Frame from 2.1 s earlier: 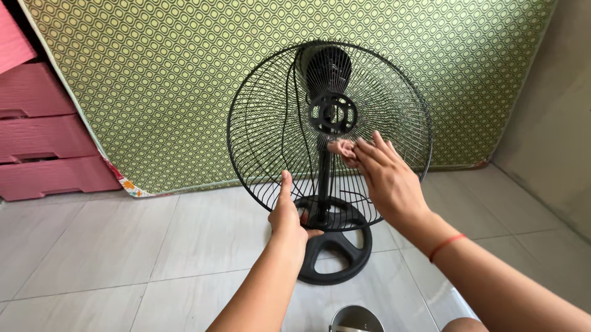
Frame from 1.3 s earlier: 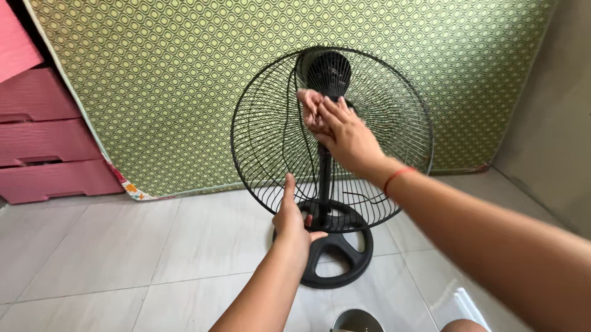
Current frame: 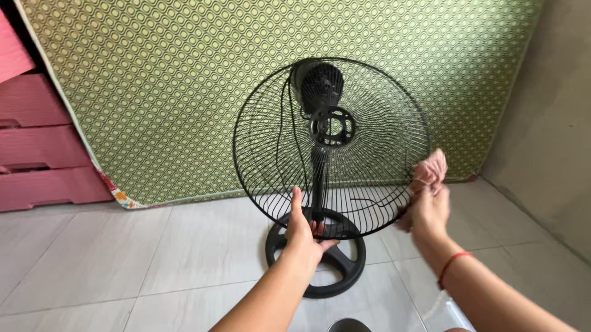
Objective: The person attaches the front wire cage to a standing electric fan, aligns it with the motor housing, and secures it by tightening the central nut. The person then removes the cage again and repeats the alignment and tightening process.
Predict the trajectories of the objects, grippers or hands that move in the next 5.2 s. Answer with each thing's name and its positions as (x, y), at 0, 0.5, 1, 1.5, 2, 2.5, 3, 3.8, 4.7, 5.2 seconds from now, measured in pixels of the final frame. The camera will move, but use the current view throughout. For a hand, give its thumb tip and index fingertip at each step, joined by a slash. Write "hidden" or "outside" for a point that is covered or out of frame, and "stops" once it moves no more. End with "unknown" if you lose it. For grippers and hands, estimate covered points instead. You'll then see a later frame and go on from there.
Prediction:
black wire fan cage: (331, 143) (345, 139) (337, 148) stops
pink cleaning cloth: (428, 174) (450, 155) (432, 104) (356, 116) (334, 150) (333, 154) (326, 152) (341, 143) (355, 144) (362, 144)
left hand: (295, 188)/(314, 214) (269, 174)/(279, 195) (283, 192)/(295, 215) (293, 188)/(296, 226) (294, 184)/(295, 228) (294, 185)/(294, 226) (293, 184)/(294, 225) stops
right hand: (425, 178)/(420, 180) (444, 153)/(444, 157) (433, 113)/(431, 113) (363, 111)/(355, 120) (330, 172)/(323, 155) (330, 158)/(323, 155) (329, 158)/(322, 156) (336, 146)/(337, 144) (331, 142)/(339, 144) (347, 120)/(347, 122)

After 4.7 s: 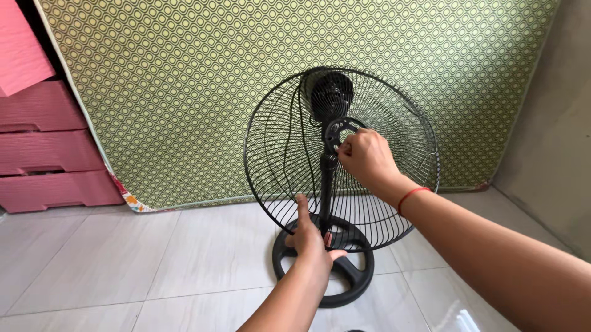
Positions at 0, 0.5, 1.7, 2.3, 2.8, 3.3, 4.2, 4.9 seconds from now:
pink cleaning cloth: (366, 153) (374, 153) (336, 119) (335, 109) (332, 112) (376, 171) (373, 172) (327, 145)
right hand: (341, 151)/(350, 152) (359, 128)/(358, 131) (339, 121)/(334, 120) (336, 113)/(335, 99) (333, 119)/(336, 106) (357, 152)/(361, 136) (363, 140)/(360, 141) (328, 148)/(331, 150)

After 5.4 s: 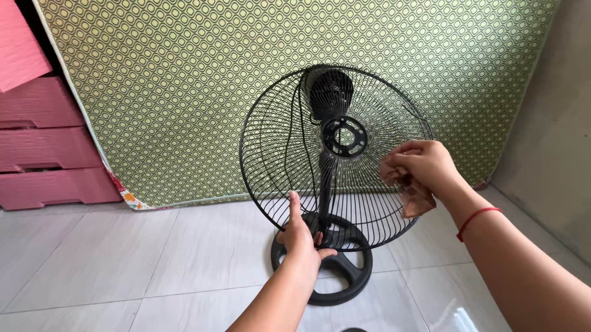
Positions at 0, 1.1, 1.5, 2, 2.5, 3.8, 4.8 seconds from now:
pink cleaning cloth: (408, 187) (328, 189) (409, 173) (415, 214) (441, 149) (340, 178) (317, 164)
left hand: (292, 191)/(290, 232) (293, 190)/(295, 229) (293, 192)/(297, 229) (303, 195)/(319, 221) (299, 196)/(308, 215) (314, 198)/(303, 236) (292, 203)/(313, 231)
right hand: (391, 157)/(391, 157) (328, 214)/(320, 193) (416, 176)/(407, 158) (437, 190)/(425, 201) (449, 127)/(452, 134) (344, 203)/(333, 180) (317, 192)/(317, 155)

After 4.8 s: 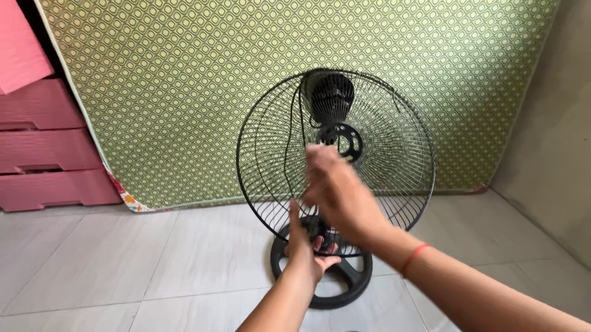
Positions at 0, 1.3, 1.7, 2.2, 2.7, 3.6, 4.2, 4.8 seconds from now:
black wire fan cage: (337, 157) (336, 157) (334, 156) (332, 158) (331, 158) (328, 156) (318, 132) (367, 177)
pink cleaning cloth: (317, 166) (347, 97) (337, 136) (348, 148) (357, 197) (386, 174) (423, 150) (379, 85)
left hand: (292, 205)/(313, 233) (274, 206)/(295, 230) (272, 206)/(292, 230) (268, 207)/(291, 231) (267, 204)/(292, 230) (256, 211)/(279, 227) (196, 162)/(217, 180) (259, 149)/(273, 168)
right hand: (317, 194)/(317, 157) (340, 122)/(335, 103) (338, 158)/(331, 145) (350, 182)/(342, 159) (358, 238)/(349, 211) (389, 180)/(382, 173) (434, 146)/(433, 139) (385, 87)/(393, 67)

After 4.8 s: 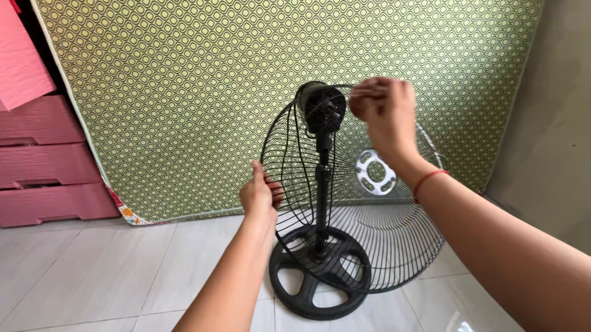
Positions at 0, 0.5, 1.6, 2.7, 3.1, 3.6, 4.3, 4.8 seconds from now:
black wire fan cage: (358, 184) (334, 179) (337, 234) (339, 224) (333, 212) (340, 223) (338, 226) (328, 237)
pink cleaning cloth: (366, 99) (356, 173) (369, 137) (413, 137) (413, 132) (399, 136) (383, 141) (393, 158)
left hand: (255, 161)/(269, 179) (239, 155)/(251, 176) (302, 136)/(293, 157) (306, 137)/(300, 163) (305, 134)/(302, 159) (293, 135)/(289, 161) (299, 133)/(294, 158) (335, 155)/(303, 156)
right hand: (372, 101)/(378, 82) (364, 171)/(353, 169) (347, 129)/(373, 147) (329, 156)/(350, 135) (333, 153)/(355, 136) (335, 129)/(332, 132) (358, 129)/(386, 151) (355, 134)/(379, 157)

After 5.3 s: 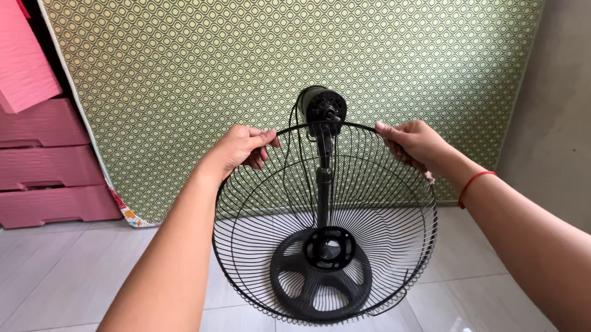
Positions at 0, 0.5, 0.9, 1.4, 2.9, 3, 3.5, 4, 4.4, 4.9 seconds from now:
black wire fan cage: (326, 228) (327, 235) (345, 235) (328, 237) (298, 219) (301, 221) (317, 220) (321, 233) (342, 247) (349, 236)
pink cleaning cloth: (406, 155) (408, 166) (376, 117) (355, 162) (303, 136) (303, 136) (329, 134) (391, 127) (392, 142) (418, 146)
left hand: (274, 132)/(276, 148) (280, 143)/(284, 159) (310, 141)/(312, 156) (328, 144)/(325, 162) (307, 139)/(289, 144) (306, 141)/(289, 147) (333, 142)/(318, 136) (303, 144)/(293, 161) (294, 146)/(288, 169) (277, 146)/(280, 165)
right hand: (378, 125)/(399, 154) (384, 131)/(386, 147) (352, 97)/(368, 89) (333, 126)/(345, 151) (438, 37)/(441, 47) (434, 34)/(439, 44) (327, 95)/(339, 80) (384, 103)/(380, 112) (372, 142)/(373, 147) (405, 128)/(404, 138)

